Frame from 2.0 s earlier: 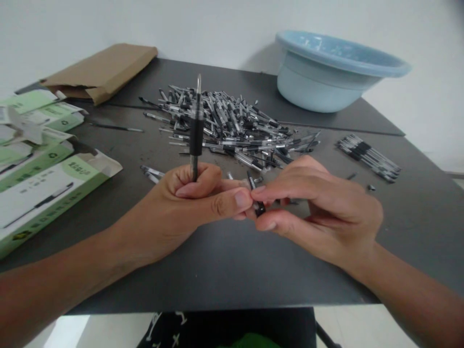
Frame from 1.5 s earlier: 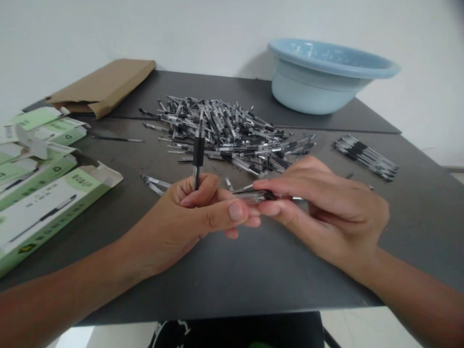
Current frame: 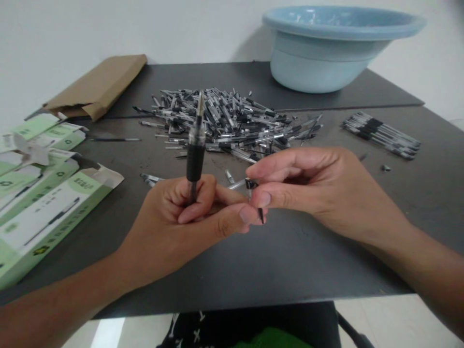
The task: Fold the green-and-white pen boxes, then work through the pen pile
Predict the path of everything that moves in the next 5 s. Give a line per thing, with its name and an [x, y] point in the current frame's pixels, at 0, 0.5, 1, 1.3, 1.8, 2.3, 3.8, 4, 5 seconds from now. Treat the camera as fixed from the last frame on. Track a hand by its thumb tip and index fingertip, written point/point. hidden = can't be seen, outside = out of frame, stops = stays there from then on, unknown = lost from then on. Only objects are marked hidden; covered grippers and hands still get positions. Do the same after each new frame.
clear pen with black grip: [195, 158] [195, 144] [182, 154] [187, 165] [185, 165] [185, 152] hidden [202, 156] [191, 134]
clear pen cap with black clip: [253, 196] [254, 197] [254, 197] [257, 204] [255, 205] [254, 208] [249, 203] stops
left hand: [259, 213]/[186, 228] [251, 199]/[188, 213] [252, 204]/[183, 225] [257, 213]/[184, 240] [250, 212]/[181, 242] [248, 208]/[176, 235] unknown
right hand: [251, 209]/[246, 177] [255, 198]/[246, 197] [249, 203]/[237, 176] [255, 220]/[241, 185] [256, 228]/[257, 213] [262, 232]/[257, 214] [253, 228]/[251, 208] [262, 223]/[253, 217] [248, 214]/[253, 193]

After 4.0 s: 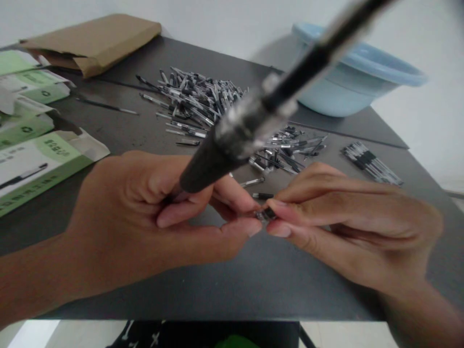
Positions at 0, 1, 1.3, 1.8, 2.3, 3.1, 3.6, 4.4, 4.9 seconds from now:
clear pen with black grip: [221, 150] [215, 122] [219, 123] [218, 129] [215, 128] [214, 128] [202, 121] [205, 135] [215, 139]
clear pen cap with black clip: [264, 215] [259, 210] [265, 203] [261, 217] [255, 213] [253, 214] [251, 213] [264, 225] [272, 214]
left hand: [247, 228]/[159, 242] [256, 207]/[185, 205] [260, 215]/[177, 208] [255, 221]/[179, 216] [254, 207]/[186, 200] [255, 204]/[185, 202] [239, 205]/[179, 203] [270, 229]/[176, 222] [274, 233]/[179, 225]
right hand: [274, 237]/[267, 229] [257, 223]/[266, 201] [257, 231]/[269, 205] [265, 234]/[270, 228] [250, 235]/[254, 204] [254, 230]/[250, 195] [255, 226]/[246, 196] [251, 252]/[253, 212] [251, 243]/[262, 198]

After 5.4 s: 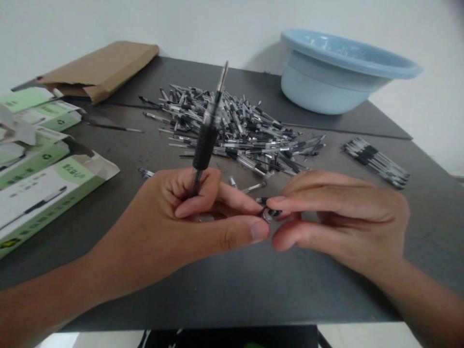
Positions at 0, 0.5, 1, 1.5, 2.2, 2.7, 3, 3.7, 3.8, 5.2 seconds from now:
clear pen with black grip: [206, 142] [200, 133] [179, 113] [162, 111] [155, 116] [144, 113] [139, 116] [159, 125] [166, 125] [200, 148]
clear pen cap with black clip: [269, 214] [264, 207] [255, 198] [256, 186] [259, 190] [263, 190] [264, 193] [264, 206] [263, 204] [271, 213]
left hand: [262, 236]/[183, 228] [257, 223]/[184, 224] [248, 213]/[174, 211] [244, 187]/[175, 205] [241, 200]/[168, 214] [257, 194]/[169, 215] [259, 203]/[175, 224] [268, 217]/[176, 244] [266, 214]/[177, 240] [267, 212]/[192, 238]
right hand: [266, 259]/[259, 208] [265, 232]/[269, 206] [263, 218]/[266, 182] [264, 205]/[268, 182] [267, 218]/[280, 188] [268, 210]/[282, 191] [268, 214]/[281, 194] [274, 207]/[281, 201] [271, 208]/[279, 202] [276, 234]/[262, 215]

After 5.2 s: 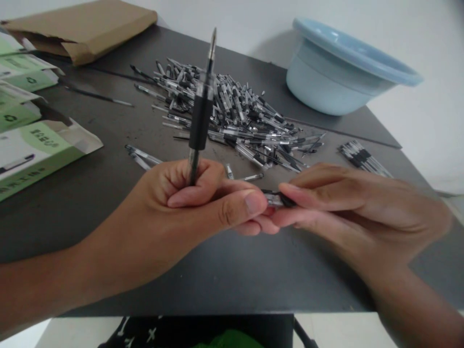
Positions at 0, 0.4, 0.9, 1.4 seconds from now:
clear pen with black grip: [202, 119] [197, 115] [208, 131] [189, 113]
clear pen cap with black clip: [275, 199] [270, 189] [279, 204] [276, 196]
left hand: [269, 198]/[183, 221] [271, 190]/[183, 219] [275, 206]/[176, 241] [272, 201]/[173, 229]
right hand: [277, 222]/[266, 200] [271, 209]/[284, 187] [273, 240]/[299, 205] [279, 226]/[291, 217]

